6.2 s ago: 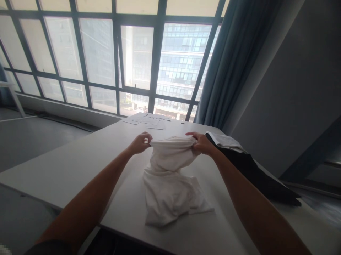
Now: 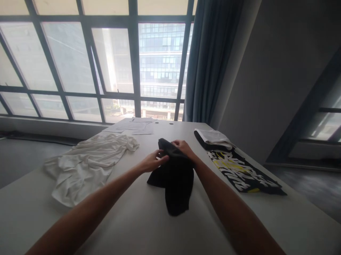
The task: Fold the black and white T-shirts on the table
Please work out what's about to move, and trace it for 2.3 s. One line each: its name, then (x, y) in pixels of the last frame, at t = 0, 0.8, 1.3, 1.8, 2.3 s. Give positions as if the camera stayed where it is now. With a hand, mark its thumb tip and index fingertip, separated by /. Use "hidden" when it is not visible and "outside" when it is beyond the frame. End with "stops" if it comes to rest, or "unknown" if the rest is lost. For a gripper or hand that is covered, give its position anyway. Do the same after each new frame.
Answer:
plain black T-shirt: (175, 176) (163, 159) (170, 175) (167, 169) (178, 171)
left hand: (168, 159)/(166, 153) (134, 145)/(131, 145) (152, 163)/(148, 155) (129, 141)/(128, 143) (175, 177)/(175, 165)
right hand: (171, 140)/(171, 146) (181, 138)/(180, 135) (180, 163)/(176, 155) (191, 141)/(187, 139) (202, 140)/(199, 134)

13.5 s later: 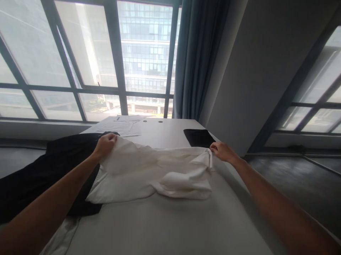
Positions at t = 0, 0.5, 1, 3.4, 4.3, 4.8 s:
second white T-shirt: (155, 174) (150, 171) (146, 176) (63, 169) stops
black T-shirt with pink lettering: (199, 138) (199, 138) (199, 138) (200, 144) (161, 182) (157, 174)
left hand: (118, 139)/(118, 141) (98, 117)/(99, 119) (149, 127)/(146, 134) (96, 176)/(103, 165) (136, 164)/(135, 155) (116, 146)/(116, 149)
right hand: (210, 149)/(210, 152) (211, 172)/(218, 173) (145, 159)/(146, 146) (199, 139)/(197, 139) (170, 156)/(169, 153) (204, 147)/(204, 146)

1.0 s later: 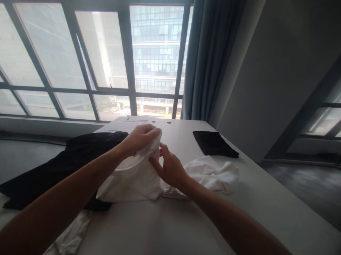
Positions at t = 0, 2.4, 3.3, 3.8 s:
second white T-shirt: (155, 177) (79, 166) stops
black T-shirt with pink lettering: (214, 144) (210, 146) (168, 184) (165, 175)
left hand: (158, 129)/(155, 135) (107, 173)/(113, 163) (145, 164)/(144, 155) (126, 145)/(126, 149)
right hand: (154, 160)/(155, 147) (210, 141)/(207, 141) (178, 158)/(178, 155) (215, 150)/(215, 148)

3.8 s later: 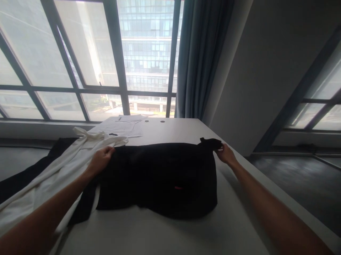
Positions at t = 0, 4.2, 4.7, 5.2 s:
black T-shirt with pink lettering: (159, 178) (64, 167) (125, 133) (176, 174)
right hand: (208, 150)/(207, 148) (164, 138)/(166, 136) (263, 99)/(259, 99) (212, 139)/(218, 133)

